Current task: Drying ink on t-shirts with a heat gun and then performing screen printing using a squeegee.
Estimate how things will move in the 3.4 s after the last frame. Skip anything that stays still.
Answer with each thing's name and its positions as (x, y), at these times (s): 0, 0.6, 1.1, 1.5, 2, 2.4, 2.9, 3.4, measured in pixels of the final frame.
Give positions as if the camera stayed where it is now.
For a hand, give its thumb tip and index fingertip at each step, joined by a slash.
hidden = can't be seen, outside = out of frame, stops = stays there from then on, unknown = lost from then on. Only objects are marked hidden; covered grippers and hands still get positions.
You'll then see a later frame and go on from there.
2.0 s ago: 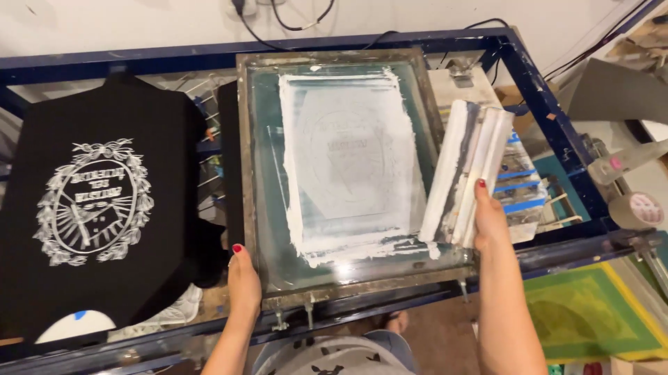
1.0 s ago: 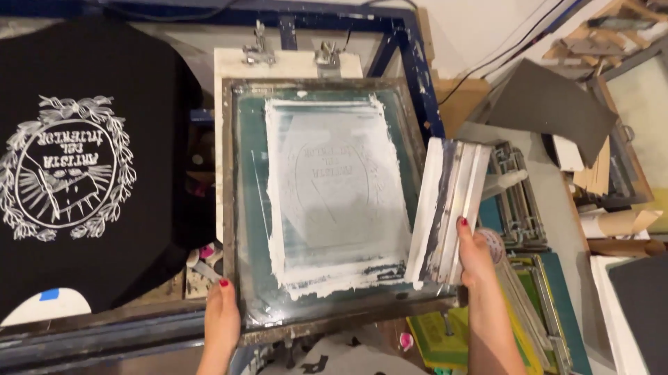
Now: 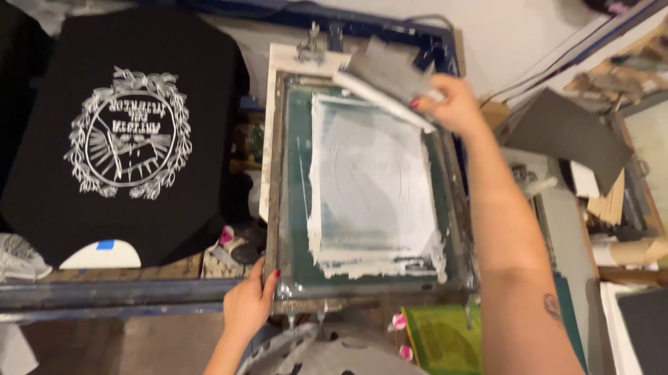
screen printing frame with white ink: (371, 187) (365, 186) (365, 189) (367, 181) (364, 192) (366, 190) (371, 190) outside
ink-covered squeegee: (388, 83) (372, 103) (375, 104) (373, 175) (376, 260) (463, 180) (454, 203) (465, 199)
left hand: (274, 274)/(263, 259) (275, 280)/(264, 266) (276, 282)/(264, 267) (275, 269)/(263, 255) (281, 262)/(268, 251) (275, 261)/(268, 248) (269, 262)/(259, 249) (254, 295)/(243, 274)
right hand: (413, 102)/(417, 91) (378, 108)/(377, 109) (361, 113)/(393, 108) (362, 188)/(395, 178) (377, 272)/(394, 255) (473, 173)/(485, 183) (467, 196)/(476, 202) (471, 197)/(494, 190)

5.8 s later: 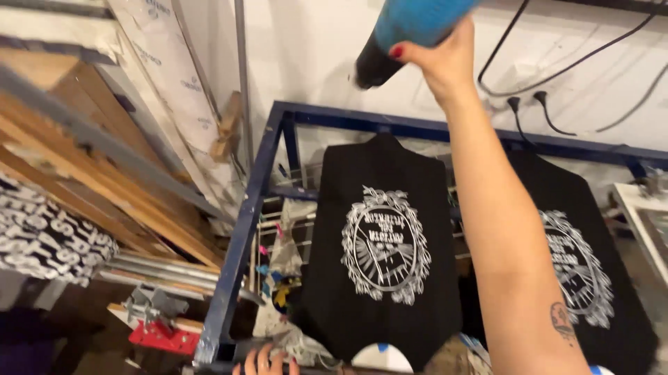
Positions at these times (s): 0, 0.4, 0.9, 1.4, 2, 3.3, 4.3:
blue heat gun: (409, 29) (398, 135) (401, 142) (412, 143) (449, 163) (389, 179) (427, 215)
left hand: (291, 355)/(285, 358) (289, 349)/(286, 350) (286, 347)/(284, 347) (282, 347)/(280, 346) (284, 349)/(286, 345) (299, 352)/(290, 352) (297, 352)/(288, 350)
right hand: (389, 48)/(424, 0) (369, 171)/(388, 138) (370, 168)/(404, 136) (382, 175)/(411, 144) (414, 191)/(449, 161) (371, 225)/(379, 189) (400, 252)/(418, 215)

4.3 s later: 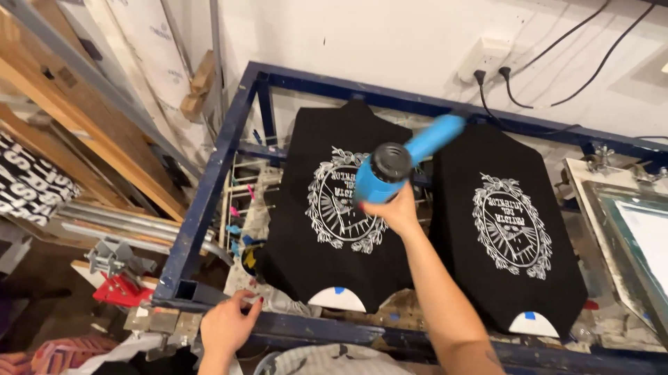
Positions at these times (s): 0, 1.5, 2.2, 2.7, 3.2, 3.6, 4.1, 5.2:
blue heat gun: (388, 172) (404, 195) (365, 171) (334, 152) (364, 164) (392, 189) (439, 188) (414, 144)
right hand: (361, 205)/(381, 172) (380, 233)/(391, 199) (336, 205)/(351, 177) (320, 195)/(332, 160) (338, 195)/(352, 160) (374, 226)/(378, 189) (404, 214)/(423, 192) (381, 172)/(404, 149)

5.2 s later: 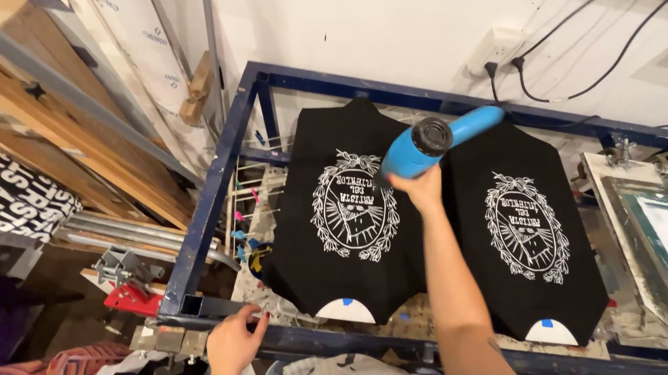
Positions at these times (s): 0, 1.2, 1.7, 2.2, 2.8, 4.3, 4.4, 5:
blue heat gun: (423, 146) (363, 132) (351, 165) (374, 169) (412, 187) (403, 184) (398, 181) (361, 132)
right hand: (388, 176)/(411, 150) (332, 163)/(359, 132) (336, 207)/(340, 171) (345, 199)/(366, 163) (378, 214)/(396, 188) (374, 217)/(390, 188) (366, 210)/(381, 187) (331, 160)/(363, 126)

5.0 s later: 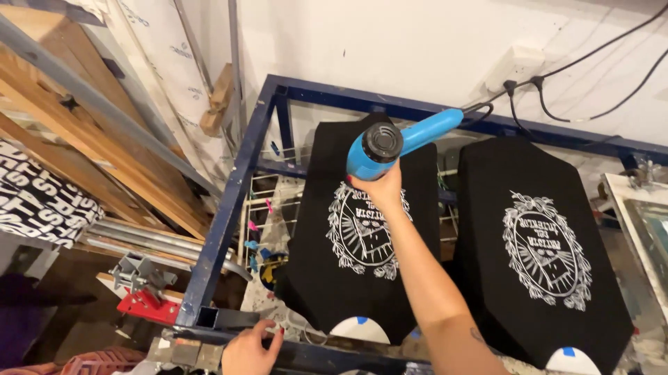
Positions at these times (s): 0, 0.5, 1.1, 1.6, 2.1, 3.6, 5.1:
blue heat gun: (380, 149) (385, 126) (405, 137) (418, 134) (438, 148) (461, 217) (394, 156)
right hand: (350, 176)/(382, 143) (358, 156)/(383, 127) (374, 163)/(403, 139) (391, 164)/(413, 135) (405, 176)/(433, 149) (426, 253)/(441, 224) (360, 180)/(394, 152)

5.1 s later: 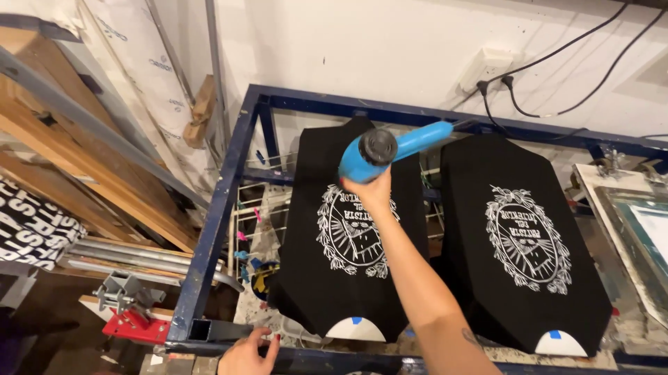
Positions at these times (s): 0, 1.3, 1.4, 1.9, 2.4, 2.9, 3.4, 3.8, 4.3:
blue heat gun: (374, 154) (429, 212) (424, 215) (470, 218) (631, 241) (619, 251) (603, 226) (561, 166) (553, 154)
left hand: (279, 335)/(272, 335) (277, 335)/(270, 336) (278, 336)/(269, 336) (320, 299)/(315, 282) (350, 241)/(323, 225) (347, 244)/(320, 227) (352, 188)/(328, 170) (387, 212)/(373, 190) (355, 256)/(335, 233)
right hand: (342, 180)/(373, 151) (396, 244)/(416, 208) (401, 256)/(422, 211) (439, 251)/(455, 220) (586, 270)/(606, 235) (577, 283)/(588, 253) (560, 249)/(580, 225) (518, 183)/(537, 166) (520, 174)/(545, 153)

